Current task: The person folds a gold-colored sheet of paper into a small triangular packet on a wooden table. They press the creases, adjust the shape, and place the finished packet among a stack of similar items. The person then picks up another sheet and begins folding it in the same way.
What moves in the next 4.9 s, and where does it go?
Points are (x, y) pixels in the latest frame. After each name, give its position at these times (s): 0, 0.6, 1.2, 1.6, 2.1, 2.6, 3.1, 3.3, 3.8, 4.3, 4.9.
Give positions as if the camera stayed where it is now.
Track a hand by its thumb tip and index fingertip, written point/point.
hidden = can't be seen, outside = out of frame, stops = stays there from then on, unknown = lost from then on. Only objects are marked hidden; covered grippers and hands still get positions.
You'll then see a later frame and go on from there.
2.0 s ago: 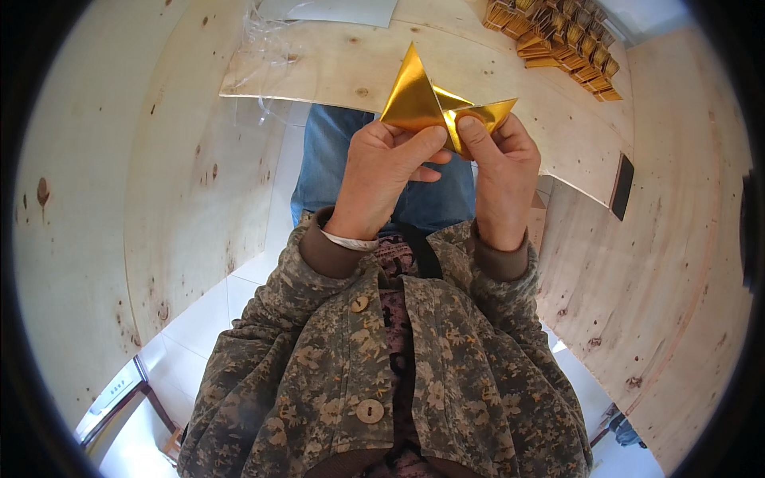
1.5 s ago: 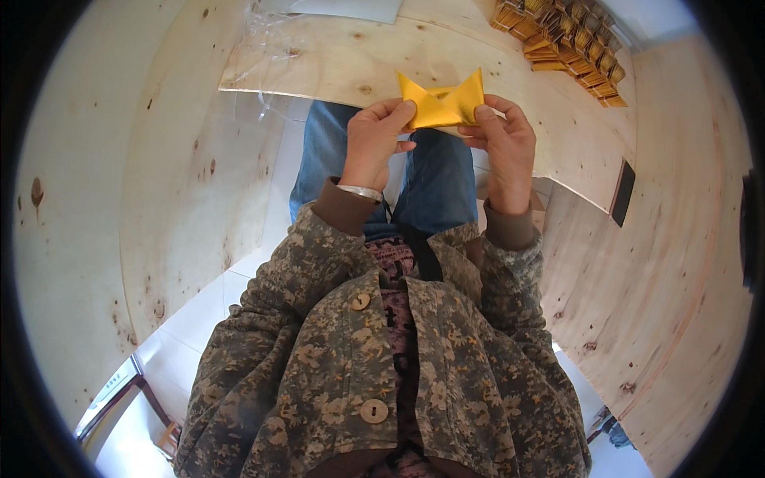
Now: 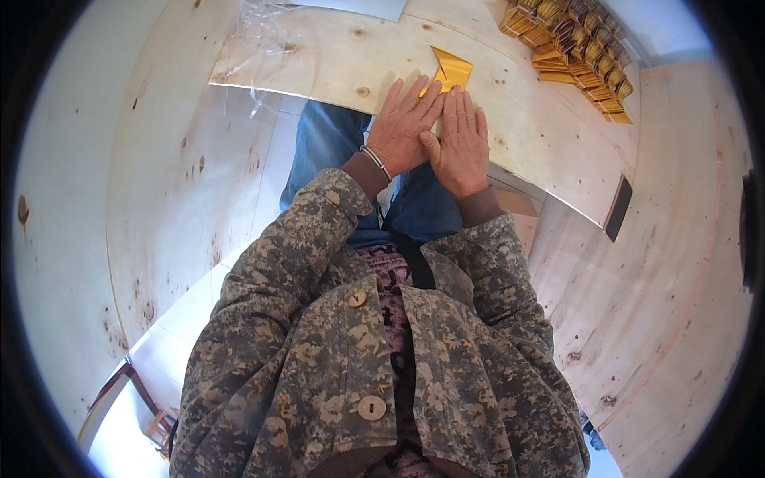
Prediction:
folded gold paper packet: (449, 75) (449, 75) (448, 77) (456, 78) (446, 64) (444, 70) (450, 80) (457, 76) (452, 89) (446, 94) (443, 84)
left hand: (439, 133)/(447, 95) (436, 126)/(438, 91) (413, 115)/(414, 79) (442, 81)/(454, 57) (441, 84)/(452, 58) (440, 82)/(443, 49) (437, 74)/(434, 39) (419, 68)/(413, 35) (411, 100)/(414, 69) (443, 95)/(452, 64) (442, 97)/(445, 64)
right hand: (415, 133)/(450, 92) (417, 131)/(448, 91) (418, 131)/(441, 93) (419, 131)/(446, 91) (424, 83)/(456, 54) (424, 87)/(455, 60) (462, 76)/(470, 59) (473, 70)/(479, 58) (472, 126)/(468, 109) (453, 85)/(461, 60) (426, 100)/(454, 66)

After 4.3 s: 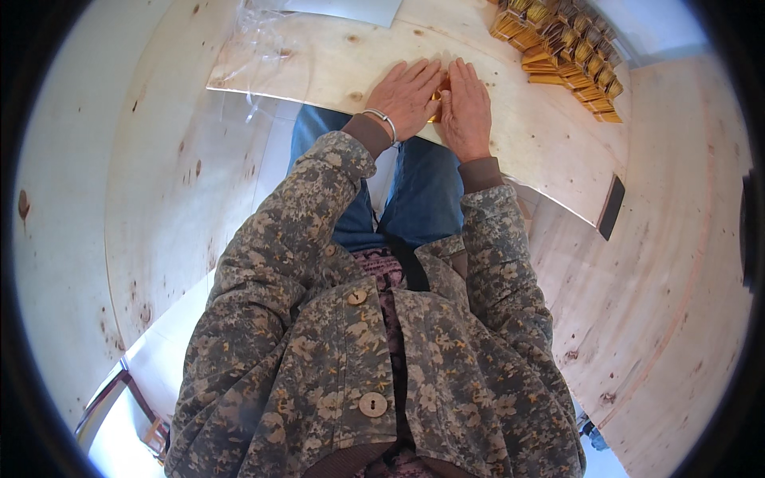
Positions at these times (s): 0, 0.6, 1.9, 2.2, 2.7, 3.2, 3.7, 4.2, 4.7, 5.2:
folded gold paper packet: (438, 98) (435, 89) (431, 90) (427, 109) (488, 92) (530, 63) (540, 62) stops
left hand: (435, 99)/(443, 69) (433, 101)/(436, 69) (415, 161)/(402, 109) (403, 151)/(393, 109) (443, 125)/(441, 94) (509, 60)/(514, 64) (527, 58)/(525, 56) (532, 61)/(526, 53) (536, 38)/(551, 24) (530, 40)/(552, 26)
right hand: (444, 89)/(452, 64) (418, 104)/(445, 70) (424, 105)/(444, 72) (409, 138)/(442, 87) (466, 106)/(486, 86) (513, 67)/(522, 67) (514, 77)/(520, 71) (520, 75)/(518, 78) stops

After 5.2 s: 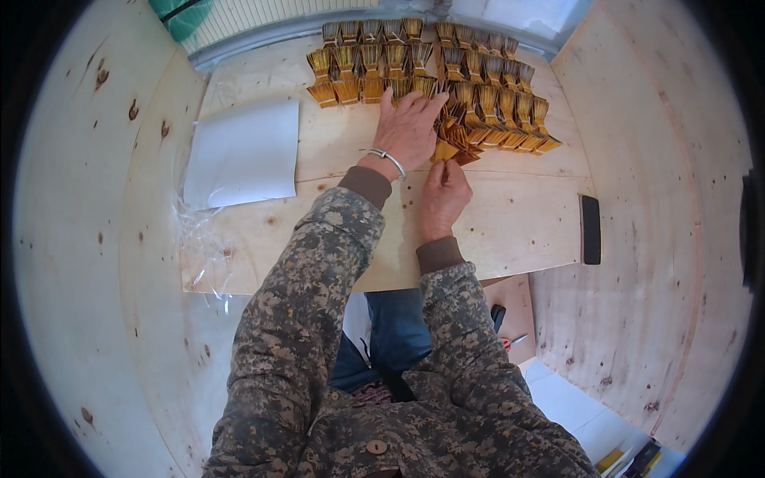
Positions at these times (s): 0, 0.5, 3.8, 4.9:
gold foil sheet with white back: (244, 152) (244, 152) (328, 259) (373, 254)
left hand: (428, 125)/(443, 95) (445, 124)/(446, 127) (366, 296)/(365, 288) (314, 256)/(295, 237)
right hand: (439, 161)/(440, 174) (435, 157)/(435, 164) (414, 284)/(402, 267) (440, 229)/(454, 223)

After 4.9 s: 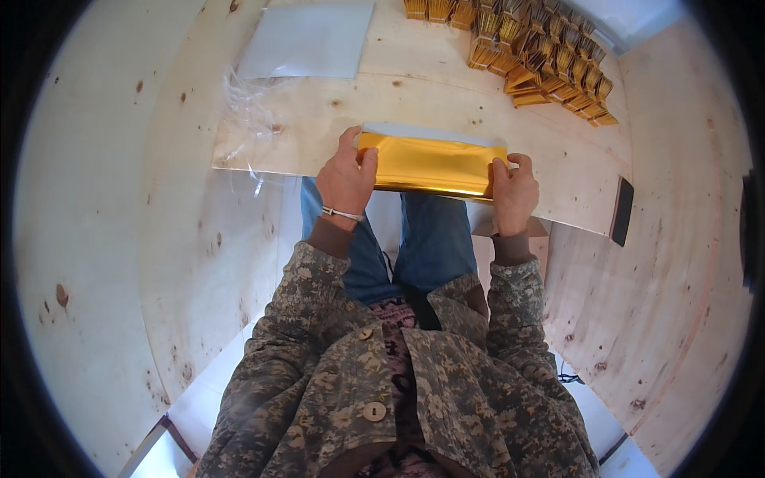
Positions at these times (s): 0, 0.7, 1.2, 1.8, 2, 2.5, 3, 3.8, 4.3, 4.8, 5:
left hand: (370, 149)/(354, 126) (425, 191)/(399, 151) (419, 184)/(399, 144) (411, 187)/(379, 147) (413, 192)/(380, 144) (412, 189)/(380, 141) (408, 187)/(380, 141) (397, 186)/(374, 140) (400, 185)/(372, 140) unknown
right hand: (496, 159)/(509, 158) (503, 164)/(508, 164) (489, 167)/(497, 159) (492, 173)/(498, 164) (493, 176)/(499, 163) (489, 175)/(501, 160) (485, 176)/(498, 161) (475, 179)/(494, 161) stops

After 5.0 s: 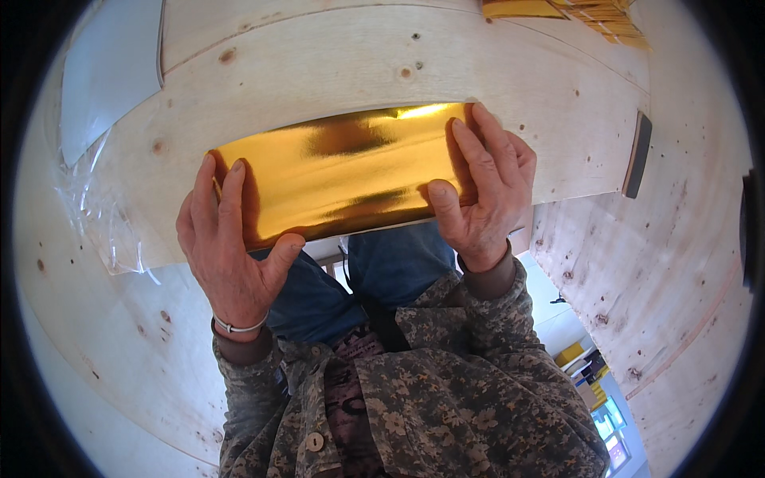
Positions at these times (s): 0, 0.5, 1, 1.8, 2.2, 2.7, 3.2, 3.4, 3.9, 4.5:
left hand: (306, 231)/(237, 167) (320, 230)/(247, 165) (326, 231)/(251, 165) (324, 231)/(249, 164) (315, 227)/(244, 164) (306, 230)/(235, 168) stops
right hand: (422, 179)/(458, 122) (444, 173)/(466, 120) (449, 172)/(470, 118) (450, 172)/(469, 117) (441, 173)/(466, 121) (423, 176)/(457, 124) (423, 176)/(458, 123) (425, 176)/(458, 122) (424, 176)/(459, 120) (429, 173)/(460, 122)

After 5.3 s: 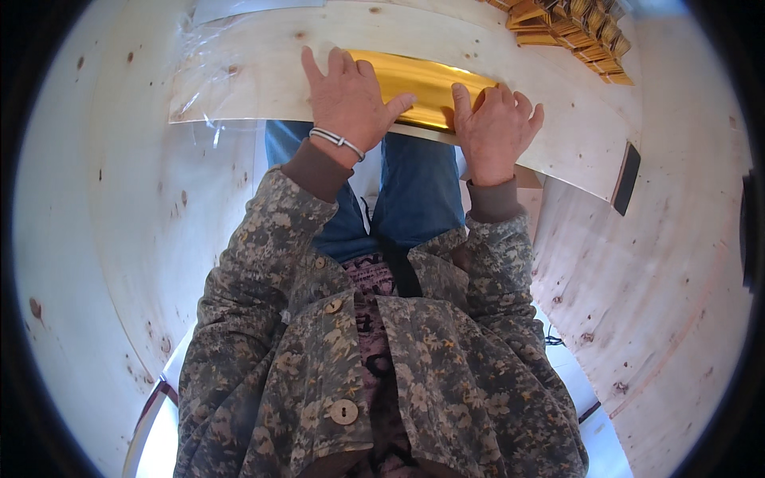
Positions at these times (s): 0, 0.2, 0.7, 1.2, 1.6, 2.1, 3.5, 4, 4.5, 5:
gold foil sheet with white back: (421, 91) (424, 89) (423, 87) (426, 92) (426, 91) (427, 92) (424, 79) (419, 76) stops
left hand: (405, 96)/(354, 67) (404, 103)/(356, 61) (403, 100)/(358, 56) (376, 86)/(359, 54) (376, 85)/(359, 55) (384, 88)/(359, 53) (396, 81)/(356, 41) (421, 113)/(403, 62) (376, 136)/(348, 87) (363, 131)/(343, 88)
right hand: (460, 88)/(488, 100) (457, 98)/(488, 96) (429, 118)/(468, 85) (343, 158)/(392, 101) (344, 158)/(395, 102) (344, 152)/(396, 102) (404, 138)/(431, 93) (403, 144)/(419, 98) (416, 146)/(421, 98) (363, 143)/(390, 89)

